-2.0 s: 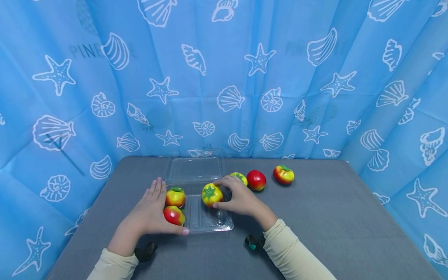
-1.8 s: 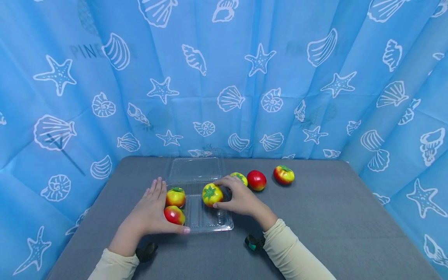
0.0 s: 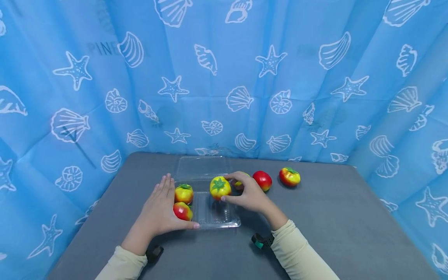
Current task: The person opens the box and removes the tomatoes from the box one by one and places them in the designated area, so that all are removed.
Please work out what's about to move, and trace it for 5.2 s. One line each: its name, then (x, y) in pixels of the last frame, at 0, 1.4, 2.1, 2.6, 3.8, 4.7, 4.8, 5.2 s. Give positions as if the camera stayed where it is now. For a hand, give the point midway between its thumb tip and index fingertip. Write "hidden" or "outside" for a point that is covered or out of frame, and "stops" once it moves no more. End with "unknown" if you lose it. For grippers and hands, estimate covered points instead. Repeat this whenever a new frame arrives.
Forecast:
yellow-red tomato with green stem: (220, 188) (283, 187) (294, 191) hidden (295, 196) stops
right hand: (227, 188) (294, 188) (305, 190) unknown

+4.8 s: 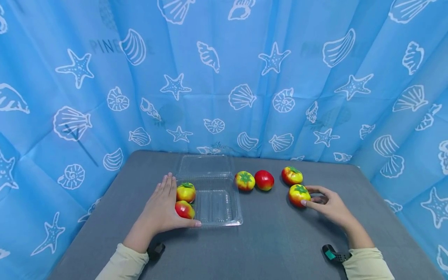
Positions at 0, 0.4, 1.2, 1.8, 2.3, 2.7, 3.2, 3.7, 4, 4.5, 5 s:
right hand: (308, 194) (309, 194) (309, 195) (314, 189) (305, 182) (281, 178) (247, 183) (218, 193) (208, 198) (199, 202) (195, 205)

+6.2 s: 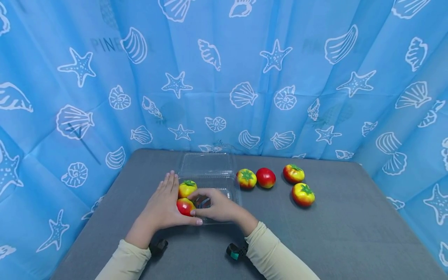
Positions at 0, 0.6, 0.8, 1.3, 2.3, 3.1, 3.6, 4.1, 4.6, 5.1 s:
yellow-red tomato with green stem: (186, 207) (185, 208) (185, 208) (185, 208) (197, 201) (230, 192) (256, 188) (270, 186) (274, 190) (274, 192)
right hand: (194, 206) (194, 206) (193, 207) (193, 207) (207, 199) (243, 193) (267, 189) (279, 188) (282, 192) (281, 194)

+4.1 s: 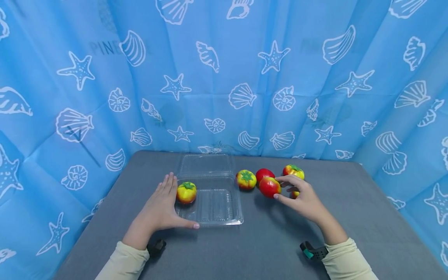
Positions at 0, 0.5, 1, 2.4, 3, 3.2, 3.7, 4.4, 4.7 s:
yellow-red tomato with green stem: (270, 187) (273, 191) (273, 193) (271, 200) (274, 197) stops
right hand: (279, 188) (281, 192) (280, 194) (277, 197) (278, 197) (278, 196) (276, 194) (250, 189) (240, 190)

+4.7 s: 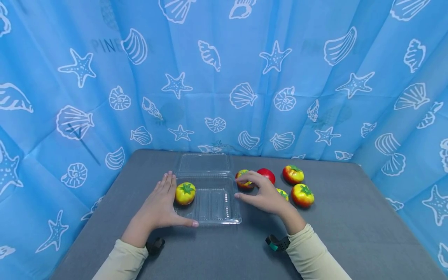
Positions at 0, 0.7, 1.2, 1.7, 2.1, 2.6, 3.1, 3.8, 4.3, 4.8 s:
yellow-red tomato with green stem: (185, 194) (185, 194) (185, 194) (185, 194) (185, 194) (185, 197) (184, 204) (184, 204) (185, 205) (191, 197)
right hand: (240, 189) (212, 193) (202, 194) (199, 194) (196, 193) (195, 196) (196, 202) (194, 202) (194, 202) (202, 195)

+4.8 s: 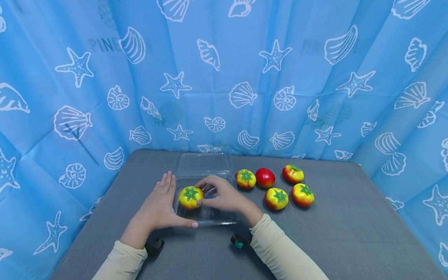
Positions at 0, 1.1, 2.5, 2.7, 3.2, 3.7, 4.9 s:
yellow-red tomato with green stem: (190, 198) (214, 187) (241, 186) (245, 187) (250, 189) (251, 192) (252, 198)
right hand: (201, 196) (227, 188) (252, 188) (256, 188) (262, 190) (262, 192) (264, 197)

